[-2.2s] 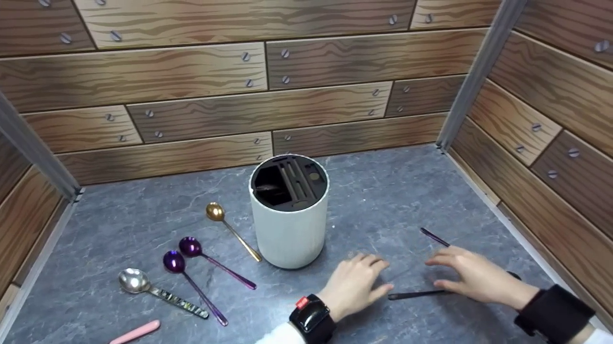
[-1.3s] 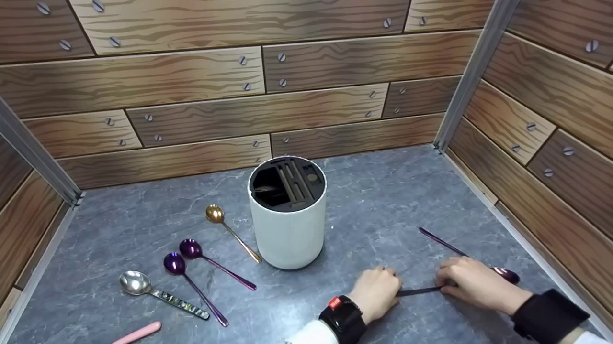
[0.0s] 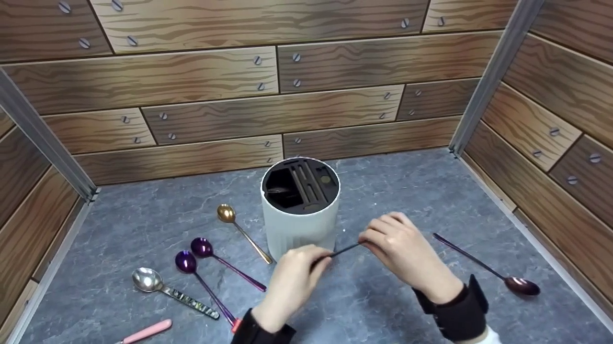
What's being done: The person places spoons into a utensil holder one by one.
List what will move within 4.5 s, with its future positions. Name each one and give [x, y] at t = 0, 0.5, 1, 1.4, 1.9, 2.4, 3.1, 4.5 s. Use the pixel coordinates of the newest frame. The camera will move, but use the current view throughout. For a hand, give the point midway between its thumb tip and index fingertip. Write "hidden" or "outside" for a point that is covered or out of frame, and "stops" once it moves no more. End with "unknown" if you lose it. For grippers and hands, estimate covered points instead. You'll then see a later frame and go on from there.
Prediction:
black long-handled spoon: [354, 246] [344, 247] [345, 237] [351, 216] [359, 212] [368, 223] [367, 226] [370, 233]
left hand: [342, 258] [330, 263] [330, 256] [331, 248] [344, 251] [352, 258] [351, 256] [260, 204]
right hand: [368, 246] [357, 247] [357, 236] [390, 204] [379, 210] [377, 217] [373, 221] [379, 225]

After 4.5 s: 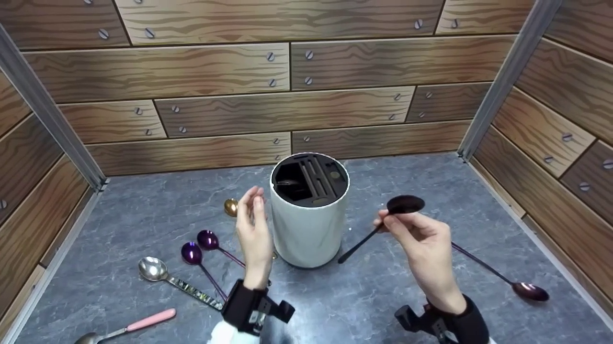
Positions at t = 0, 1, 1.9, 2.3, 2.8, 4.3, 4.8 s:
black long-handled spoon: [379, 227] [379, 215] [321, 137] [311, 148] [303, 163] [292, 173] [291, 173]
left hand: [268, 197] [283, 177] [283, 178] unknown
right hand: [388, 220] [389, 207] [332, 131] [319, 142] [309, 161] [311, 186] [310, 186]

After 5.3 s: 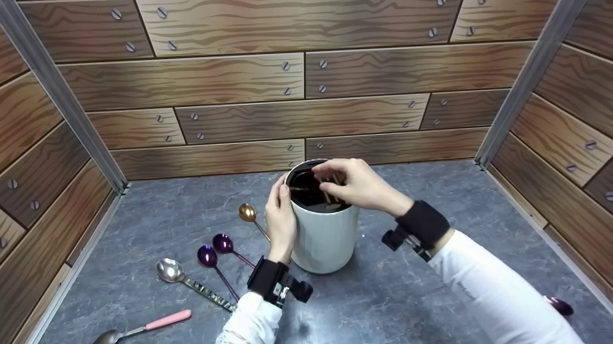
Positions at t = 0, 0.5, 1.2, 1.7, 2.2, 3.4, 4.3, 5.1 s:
dark maroon long-handled spoon: [556, 304] [556, 304] [556, 304] [556, 304] [556, 304] [495, 276] [407, 268] [379, 248]
left hand: [297, 183] [296, 184] [290, 185] [287, 209] [352, 240] [398, 265] [384, 271] [359, 259]
right hand: [326, 183] [353, 199] [401, 227] [439, 229] [468, 250] [493, 278] [409, 270] [375, 254]

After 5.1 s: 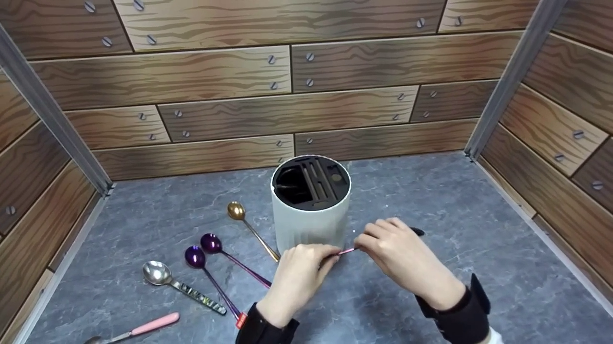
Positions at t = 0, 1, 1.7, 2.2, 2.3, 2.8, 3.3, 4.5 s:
dark maroon long-handled spoon: [364, 247] [367, 213] [373, 213] [377, 220] [377, 221] [386, 220] [386, 221] [378, 225]
left hand: [349, 256] [350, 247] [358, 247] [365, 253] [366, 253] [338, 231] [278, 214] [283, 179]
right hand: [364, 250] [380, 223] [389, 212] [386, 215] [386, 215] [397, 213] [397, 213] [387, 217]

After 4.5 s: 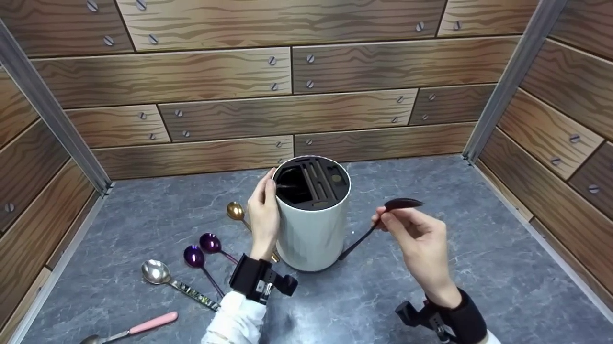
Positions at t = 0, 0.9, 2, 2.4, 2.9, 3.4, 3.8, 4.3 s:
dark maroon long-handled spoon: [377, 224] [357, 160] [308, 183] [306, 190] [305, 194] [301, 198] [300, 199] [281, 192]
right hand: [386, 218] [368, 154] [315, 190] [313, 199] [311, 201] [313, 204] stops

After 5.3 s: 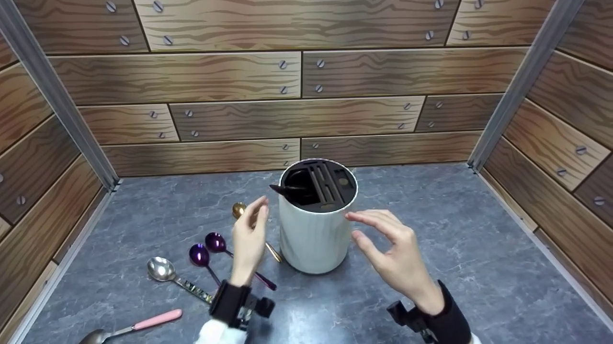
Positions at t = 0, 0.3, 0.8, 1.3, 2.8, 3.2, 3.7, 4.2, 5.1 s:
gold long-handled spoon: [263, 238] [263, 238] [263, 238] [265, 233] [258, 216] [272, 211] [276, 221] [276, 238] [270, 233]
left hand: [277, 206] [272, 225] [262, 230] [265, 227] [260, 218] [266, 224] [285, 234] [293, 240] [291, 243]
right hand: [358, 227] [361, 230] [356, 237] [331, 259] [301, 258] [293, 263] [292, 273] [289, 277] [297, 264]

